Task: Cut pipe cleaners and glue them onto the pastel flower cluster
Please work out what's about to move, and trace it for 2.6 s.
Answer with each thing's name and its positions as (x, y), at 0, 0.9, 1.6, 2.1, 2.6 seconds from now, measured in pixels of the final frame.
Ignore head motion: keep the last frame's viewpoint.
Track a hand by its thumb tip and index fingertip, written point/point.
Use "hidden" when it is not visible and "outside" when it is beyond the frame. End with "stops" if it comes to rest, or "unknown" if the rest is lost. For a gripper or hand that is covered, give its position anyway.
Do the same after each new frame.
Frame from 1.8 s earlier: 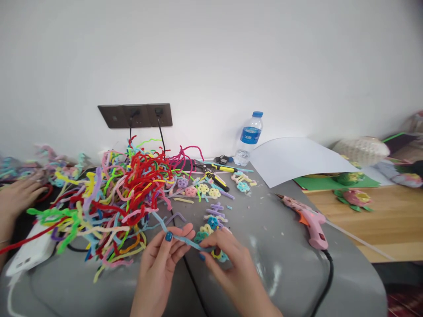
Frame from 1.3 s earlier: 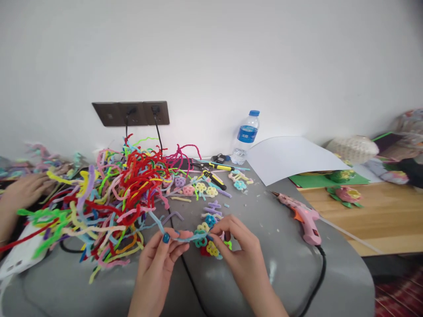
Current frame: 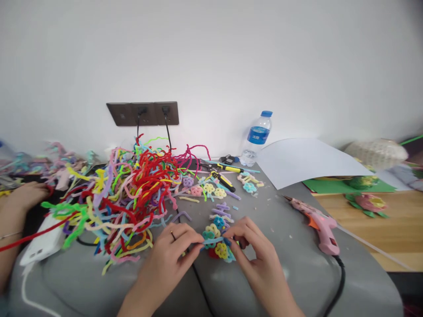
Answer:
light blue pipe cleaner: (209, 241) (206, 231) (197, 207) (192, 212) (186, 214)
left hand: (195, 239)/(202, 243) (174, 224)/(181, 219) (170, 223)/(176, 227) (173, 226)/(174, 234) (173, 229)/(173, 235)
right hand: (229, 235)/(224, 241) (236, 232)/(236, 242) (316, 234)/(315, 237) (244, 183)/(241, 180) (217, 176)/(220, 165)

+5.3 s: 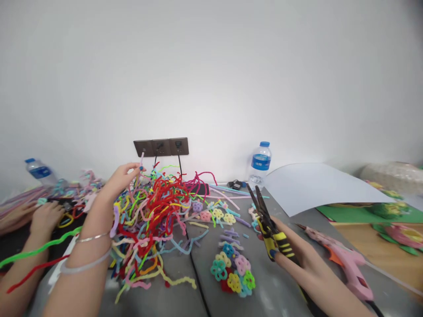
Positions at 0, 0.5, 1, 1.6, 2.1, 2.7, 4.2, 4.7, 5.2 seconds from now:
yellow and black pliers: (270, 231) (257, 236) (255, 237) (228, 202) (237, 204) (236, 234) (250, 202) (241, 198) (234, 194)
pale pink pipe cleaner: (141, 162) (161, 152) (207, 197) (212, 208) (202, 195) (203, 198) hidden (230, 210) (208, 203)
left hand: (143, 169)/(146, 172) (163, 159)/(166, 160) (198, 207)/(202, 206) (197, 208)/(204, 211) (192, 202)/(197, 203) (196, 203)/(193, 201) unknown
right hand: (269, 248)/(260, 217) (257, 252)/(246, 218) (251, 250)/(244, 218) (226, 211)/(229, 199) (235, 208)/(243, 195) (232, 242)/(228, 216) (248, 213)/(249, 202) unknown

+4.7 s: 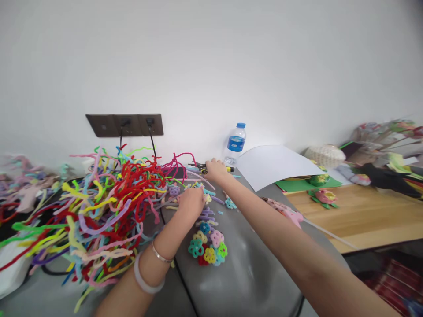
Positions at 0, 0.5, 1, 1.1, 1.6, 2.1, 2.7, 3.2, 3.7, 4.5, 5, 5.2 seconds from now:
yellow and black pliers: (217, 179) (210, 176) (204, 173) stops
pale pink pipe cleaner: (206, 191) (185, 187) (197, 186) (196, 184) (193, 189) (195, 191) stops
left hand: (210, 195)/(206, 187) (179, 189)/(182, 191) (195, 189)/(194, 189) (194, 188)/(193, 188) (191, 192)/(191, 191) (191, 194)/(193, 194) (193, 196)/(196, 196) (196, 197)/(196, 198) (193, 190)/(191, 193) (199, 193)/(194, 199) stops

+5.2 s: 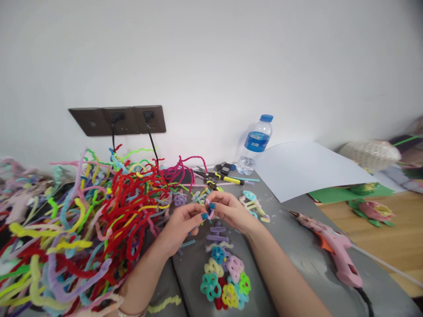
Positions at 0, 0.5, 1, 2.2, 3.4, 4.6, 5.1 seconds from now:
pale pink pipe cleaner: (210, 210) (213, 216) (206, 204) (206, 206) (203, 201) (206, 207) (204, 205)
left hand: (212, 214)/(207, 217) (217, 222)/(209, 225) (205, 204)/(199, 209) (205, 211)/(204, 211) (202, 203)/(198, 202) (205, 205)/(199, 210) (206, 205)/(198, 212)

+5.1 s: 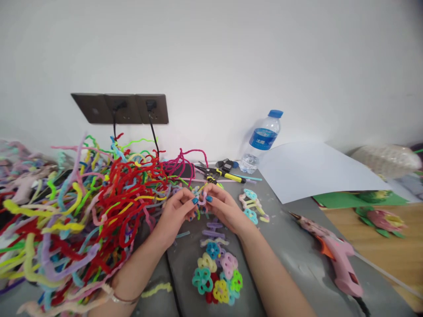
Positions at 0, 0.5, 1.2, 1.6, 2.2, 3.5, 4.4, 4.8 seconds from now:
pale pink pipe cleaner: (202, 199) (200, 197) (200, 196) (201, 194) (194, 199) (195, 195) (179, 195) (186, 199)
left hand: (203, 198)/(195, 205) (205, 200)/(197, 204) (204, 202)/(197, 206) (201, 196)/(195, 202) (195, 197)/(185, 203) (196, 195)/(190, 200) (187, 192)/(184, 187) (192, 192)/(191, 179)
right hand: (205, 198)/(205, 199) (200, 195)/(201, 193) (204, 198)/(200, 194) (206, 190)/(209, 192) (223, 180)/(217, 186) (218, 184)/(205, 196) (270, 171)/(249, 172) (215, 186)/(211, 190)

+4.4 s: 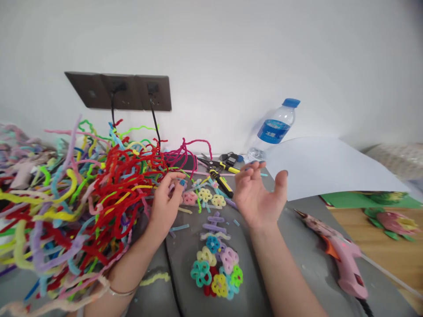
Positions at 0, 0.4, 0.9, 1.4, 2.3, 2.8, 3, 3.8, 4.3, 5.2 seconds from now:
pale pink pipe cleaner: (180, 187) (187, 192) (200, 188) (203, 193) (203, 197) (204, 192) stops
left hand: (188, 184)/(185, 179) (193, 185)/(192, 171) (200, 189)/(203, 178) (203, 198)/(204, 193) (201, 199)/(202, 198) (198, 195)/(201, 197) (200, 193)/(199, 198) (209, 197)/(203, 199) (208, 194)/(201, 200) (206, 195)/(203, 197)
right hand: (280, 165)/(256, 165) (219, 179)/(214, 183) (200, 189)/(203, 196) (203, 191)/(207, 198) (203, 191)/(205, 200) (204, 188)/(205, 191) (204, 189)/(204, 191) (204, 189)/(209, 199) (201, 193)/(208, 201) (205, 188)/(211, 197)

